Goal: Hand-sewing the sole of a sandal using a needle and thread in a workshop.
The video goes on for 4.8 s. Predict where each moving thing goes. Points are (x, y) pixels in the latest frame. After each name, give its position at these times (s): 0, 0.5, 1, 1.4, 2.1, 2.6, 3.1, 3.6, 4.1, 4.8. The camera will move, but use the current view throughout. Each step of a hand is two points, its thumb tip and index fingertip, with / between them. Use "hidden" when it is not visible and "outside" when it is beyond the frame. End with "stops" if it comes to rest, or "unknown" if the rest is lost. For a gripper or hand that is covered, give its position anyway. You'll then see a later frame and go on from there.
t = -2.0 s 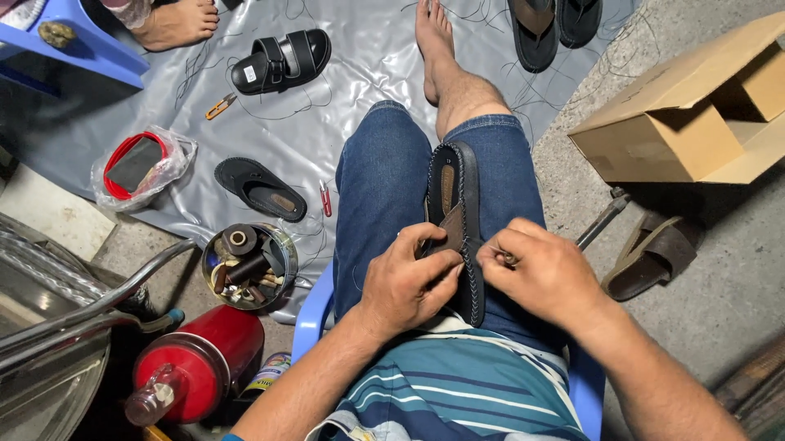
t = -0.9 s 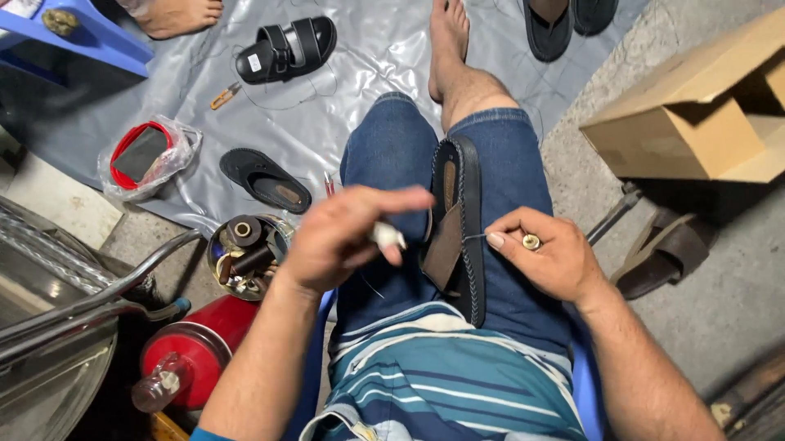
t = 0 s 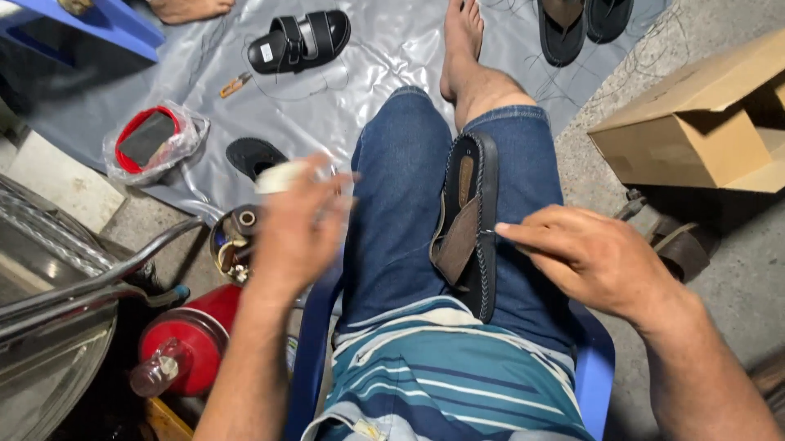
brass-handled sewing awl: (510, 238) (491, 230) (485, 230) (480, 229) (525, 239) (578, 261) (511, 250) (567, 246) (537, 238) (549, 256)
thin sewing thread: (486, 232) (466, 232) (448, 233) (434, 233) (487, 230) (505, 238) (488, 239) (497, 236) (483, 226) (424, 230)
left hand: (344, 201)/(355, 179) (461, 248)/(453, 237) (475, 249)/(476, 234) (403, 247)/(408, 247) (438, 229)/(456, 193) (485, 246)/(488, 235) (467, 264)/(472, 256) (430, 244)/(442, 211) (437, 228)/(458, 193) (381, 241)/(402, 233)
right hand: (530, 249)/(500, 230) (519, 239)/(483, 226) (492, 250)/(489, 230) (490, 243)/(482, 227) (551, 257)/(508, 225) (539, 282)/(533, 199) (503, 256)/(504, 247) (537, 235)/(530, 197) (501, 226)/(491, 220) (520, 267)/(506, 249)

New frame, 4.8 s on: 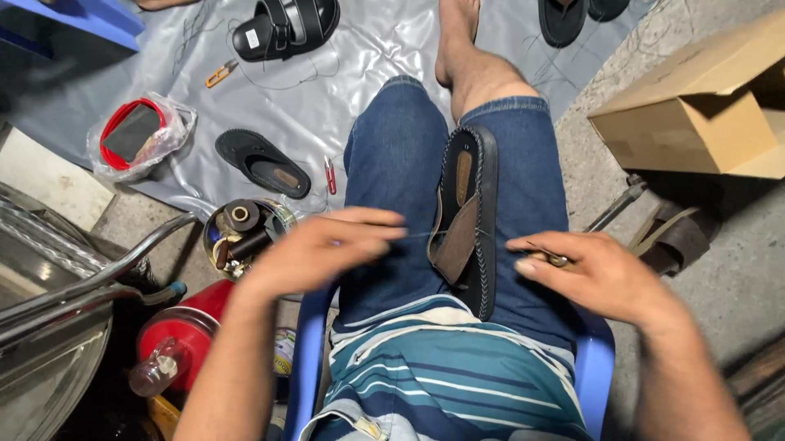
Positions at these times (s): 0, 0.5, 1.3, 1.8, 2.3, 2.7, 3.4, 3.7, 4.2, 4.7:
brass-handled sewing awl: (552, 258) (497, 231) (490, 230) (486, 230) (473, 223) (485, 226) (503, 229) (511, 230) (544, 254) (513, 208)
thin sewing thread: (423, 234) (484, 236) hidden hidden hidden (439, 236) (478, 231) (495, 229) (485, 234) (408, 235)
left hand: (380, 249)/(400, 239) (454, 253)/(454, 209) (473, 249)/(470, 236) (482, 251)/(482, 235) (473, 248)/(471, 232) (401, 252)/(405, 253) (450, 249)/(493, 209) (422, 243)/(475, 222) (427, 250)/(438, 234) (324, 246)/(322, 201)
right hand: (523, 271)/(508, 251) (526, 241)/(491, 224) (515, 255)/(490, 219) (508, 231)/(487, 222) (482, 227)/(479, 220) (501, 239)/(486, 220) (509, 249)/(491, 223) (561, 256)/(515, 226) (511, 282)/(500, 246) (531, 218)/(495, 189)

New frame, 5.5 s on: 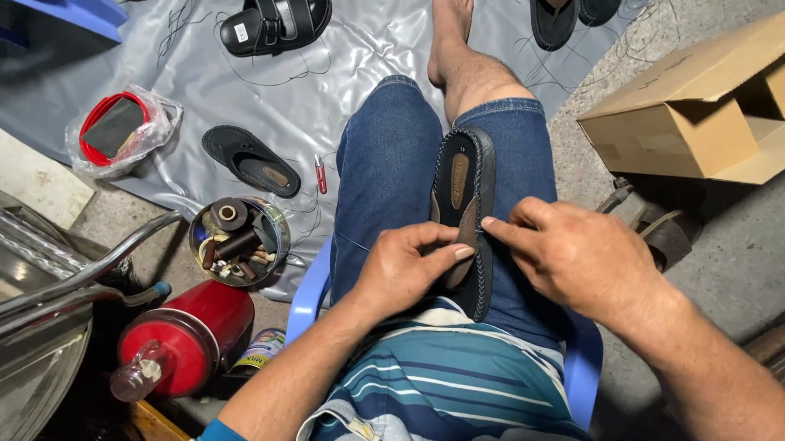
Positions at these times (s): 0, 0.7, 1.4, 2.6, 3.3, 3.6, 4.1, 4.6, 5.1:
brass-handled sewing awl: (490, 218) (477, 225) (492, 231) (481, 227) (487, 230) (485, 230) (553, 221) (546, 246) (523, 254)
thin sewing thread: (353, 243) (353, 243) (353, 243) (344, 249) (443, 210) (465, 215) (506, 223) (491, 236) (489, 235)
left hand: (466, 251)/(468, 237) (485, 262)/(479, 233) (471, 272)/(484, 233) (459, 268)/(464, 240) (438, 223)/(429, 196) (448, 241)/(462, 216) (430, 222)/(464, 199) (487, 241)/(486, 233) (462, 261)/(476, 253)
right hand: (509, 253)/(486, 220) (493, 233)/(493, 226) (526, 244)/(495, 219) (490, 238)/(490, 224) (498, 240)/(487, 223) (496, 245)/(482, 222) (588, 249)/(541, 209) (506, 250)/(506, 203) (498, 253)/(503, 243)

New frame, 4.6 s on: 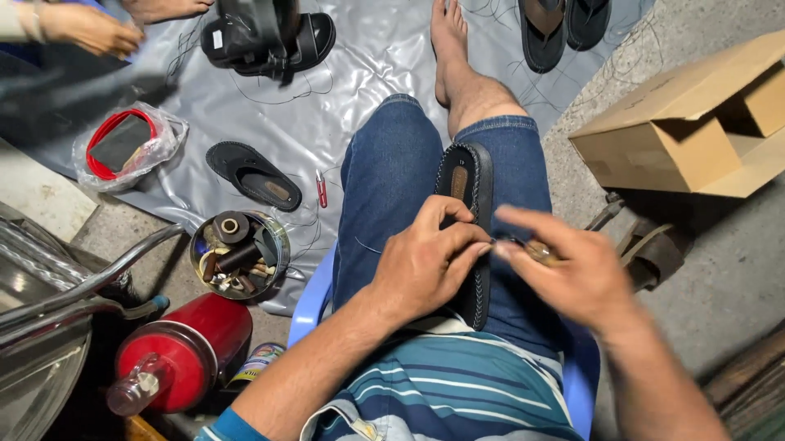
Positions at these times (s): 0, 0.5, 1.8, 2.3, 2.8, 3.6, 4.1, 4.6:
brass-handled sewing awl: (540, 252) (518, 261) (539, 243) (540, 238) (536, 241) (559, 261) (488, 236) (486, 235)
thin sewing thread: (487, 243) (484, 243) (485, 237) (485, 229) (482, 236) (395, 236) (479, 240) (479, 240)
left hand: (484, 248)/(483, 241) (460, 268)/(474, 260) (440, 236)/(456, 209) (455, 222)/(465, 207) (378, 240)/(422, 199) (187, 250)/(183, 231) (460, 255)/(455, 233) (472, 252)/(472, 241)
right hand: (502, 257)/(501, 212) (494, 260)/(499, 251) (504, 230)/(497, 227) (500, 227)/(497, 223) (497, 231)/(494, 228) (523, 271)/(517, 257) (516, 247)/(483, 231) (504, 254)/(482, 229)

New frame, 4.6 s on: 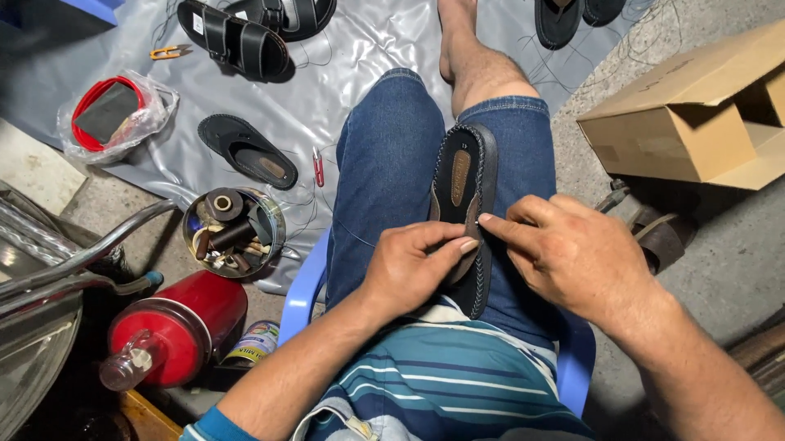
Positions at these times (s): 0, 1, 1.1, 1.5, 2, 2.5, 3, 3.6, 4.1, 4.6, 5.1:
brass-handled sewing awl: (487, 226) (482, 225) (484, 225) (537, 224) (540, 253) (725, 219) (534, 220) (544, 230) (599, 230) (498, 225) (486, 223)
thin sewing thread: (356, 236) (450, 227) (460, 226) (501, 222) (482, 235) (498, 231) (484, 217) (480, 218) (482, 230) (365, 253) (365, 253)
left hand: (470, 243)/(471, 230) (441, 234)/(455, 206) (440, 235)/(459, 204) (478, 250)/(482, 189) (465, 238)/(472, 228) (455, 256)/(466, 248) (390, 197)/(412, 221) (451, 207)/(465, 192) (276, 196)/(271, 180) (455, 243)/(454, 212) (490, 247)/(491, 231)
right hand: (505, 245)/(482, 218) (488, 238)/(478, 218) (492, 241)/(479, 216) (576, 257)/(528, 216) (490, 244)/(488, 250) (769, 156)/(742, 158) (500, 214)/(493, 203) (499, 220)/(491, 208) (607, 245)/(585, 207) (523, 234)/(488, 217) (517, 234)/(495, 214)

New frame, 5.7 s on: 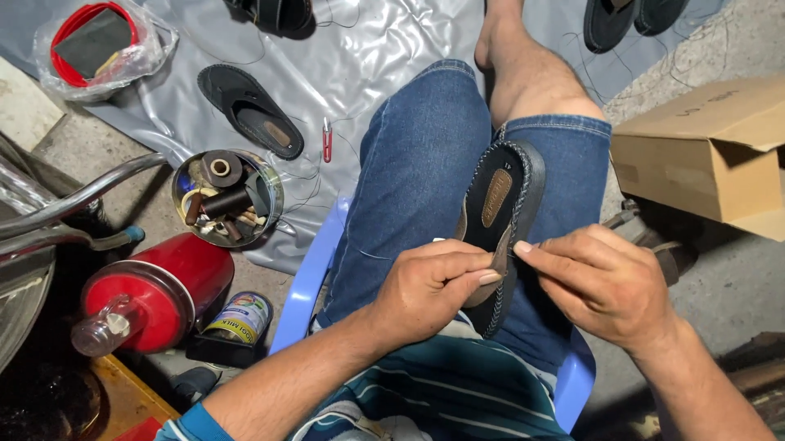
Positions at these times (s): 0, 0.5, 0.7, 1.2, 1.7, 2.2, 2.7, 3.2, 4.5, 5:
black sandal with brown strap: (498, 230) (497, 222) (503, 232) (507, 235) (511, 236) (519, 247) (523, 243) (511, 245) (506, 243) (530, 257)
brass-handled sewing awl: (518, 252) (524, 247) (526, 247) (530, 249) (557, 252) (584, 256) (567, 289) (634, 292) (595, 262) (541, 255)
thin sewing thread: (375, 256) (387, 261) hidden hidden hidden (543, 254) (515, 255) (529, 267) (523, 241) (529, 257)
left hand: (491, 276)/(494, 262) (513, 280)/(520, 253) (494, 278)/(500, 256) (490, 239)/(505, 232) (478, 244)/(538, 222) (540, 287)/(560, 227) (517, 252)/(522, 245) (499, 276)/(510, 270) (463, 240)/(507, 219) (499, 275)/(520, 220)
right hand: (538, 266)/(522, 248) (532, 248)/(534, 245) (535, 252)/(534, 244) (533, 264)/(530, 239) (549, 275)/(533, 236) (613, 295)/(578, 241) (519, 275)/(514, 271) (630, 275)/(618, 270) (551, 252)/(546, 236) (570, 273)/(540, 249)

